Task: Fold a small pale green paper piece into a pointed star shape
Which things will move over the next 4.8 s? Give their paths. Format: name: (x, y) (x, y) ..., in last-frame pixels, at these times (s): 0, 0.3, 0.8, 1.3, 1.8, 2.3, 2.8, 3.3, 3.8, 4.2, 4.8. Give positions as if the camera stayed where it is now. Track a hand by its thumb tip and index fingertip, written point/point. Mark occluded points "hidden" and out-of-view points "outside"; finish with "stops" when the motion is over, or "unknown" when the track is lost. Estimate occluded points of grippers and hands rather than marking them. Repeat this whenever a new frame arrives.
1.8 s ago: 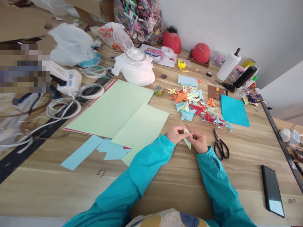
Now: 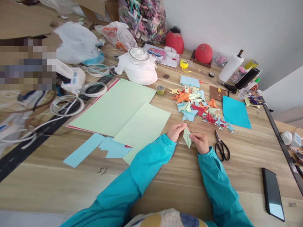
small pale green folded paper: (187, 137) (188, 139) (190, 136) (188, 139) (188, 138) (191, 136) (191, 133) stops
left hand: (186, 124)/(189, 131) (192, 130)/(188, 134) (194, 133)/(191, 135) (191, 129)/(188, 134) (190, 127)/(188, 133) (193, 133)/(192, 134) (192, 133)/(191, 128) (191, 132)/(189, 129) (189, 131)/(190, 129) (189, 126)/(192, 128) (192, 135)/(192, 128)
right hand: (189, 135)/(187, 136) (190, 136)/(188, 136) (192, 134)/(190, 135) (189, 138)/(188, 139) (190, 137)/(189, 138) (193, 134)/(193, 134) (194, 134)/(194, 132) stops

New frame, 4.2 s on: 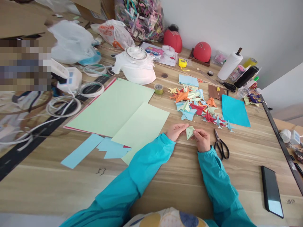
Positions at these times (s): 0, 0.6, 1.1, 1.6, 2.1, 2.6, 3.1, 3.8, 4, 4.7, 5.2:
small pale green folded paper: (190, 132) (190, 133) (190, 134) (190, 135) (189, 137) (190, 136) (192, 133) (195, 130) (193, 130) (195, 133) (194, 137)
left hand: (188, 125)/(191, 128) (191, 134)/(191, 128) (191, 130)/(189, 131) (192, 130)/(190, 133) (192, 132)/(188, 135) (192, 131)/(189, 132) (194, 137)/(189, 136) (194, 137)/(191, 137) (194, 137)/(191, 137) (193, 140)/(189, 140) (192, 142)/(188, 142)
right hand: (194, 132)/(194, 131) (195, 132)/(193, 131) (192, 133)/(192, 133) (191, 133)/(192, 137) (190, 134)/(192, 139) (193, 131)/(193, 135) (195, 130)/(195, 135) (190, 134)/(192, 136) (193, 132)/(192, 138) (188, 136)/(191, 135) (194, 132)/(194, 138)

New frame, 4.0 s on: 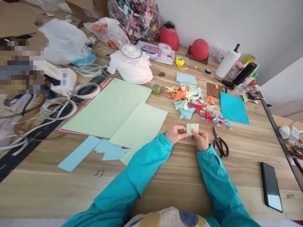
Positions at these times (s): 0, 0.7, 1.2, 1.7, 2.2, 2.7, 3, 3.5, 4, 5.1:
small pale green folded paper: (192, 129) (194, 131) (193, 135) (192, 137) (193, 134) (192, 134) (196, 132) (192, 135) stops
right hand: (192, 131)/(191, 137) (187, 135)/(189, 134) (193, 130)/(193, 136) (193, 131)/(193, 135) (197, 128)/(194, 131) (192, 131)/(193, 133) (199, 127)/(200, 131) (193, 130)/(193, 134) stops

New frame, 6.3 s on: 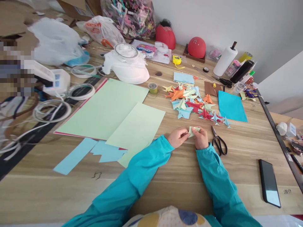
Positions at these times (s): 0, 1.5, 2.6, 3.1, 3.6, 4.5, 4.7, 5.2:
small pale green folded paper: (193, 131) (190, 128) (191, 127) (192, 129) (192, 132) (191, 123) stops
left hand: (190, 134)/(187, 139) (192, 134)/(188, 135) (191, 133)/(187, 135) (191, 135)/(187, 137) (191, 137)/(187, 140) (186, 126)/(186, 125) (186, 125)/(186, 123) (189, 131)/(189, 124)
right hand: (193, 128)/(192, 130) (194, 128)/(189, 132) (195, 126)/(190, 132) (195, 127)/(191, 130) (192, 129)/(192, 131) (196, 126)/(194, 127) (197, 126)/(196, 123) (194, 128)/(196, 124)

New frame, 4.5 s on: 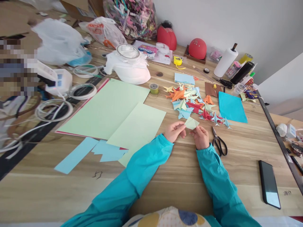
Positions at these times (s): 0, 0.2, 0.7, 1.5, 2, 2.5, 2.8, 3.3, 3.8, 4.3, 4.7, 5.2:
small pale green folded paper: (191, 124) (191, 122) (192, 124) (186, 133) (186, 135) (187, 134) (189, 132) (189, 131) (188, 129) (188, 129) (187, 132) (187, 133)
left hand: (187, 126)/(186, 126) (186, 126)/(186, 124) (189, 131)/(189, 125) (188, 130)/(188, 128) (187, 130)/(187, 130) (187, 129)/(188, 127) (186, 128)/(189, 125) (189, 132)/(190, 127) (186, 126)/(186, 125) (189, 131)/(188, 123) stops
right hand: (197, 127)/(195, 127) (197, 126)/(196, 124) (195, 128)/(197, 125) (189, 131)/(189, 128) (189, 132)/(189, 130) (191, 130)/(191, 127) (193, 129)/(192, 126) (194, 128)/(192, 125) (188, 134)/(190, 124) (192, 131)/(191, 125) stops

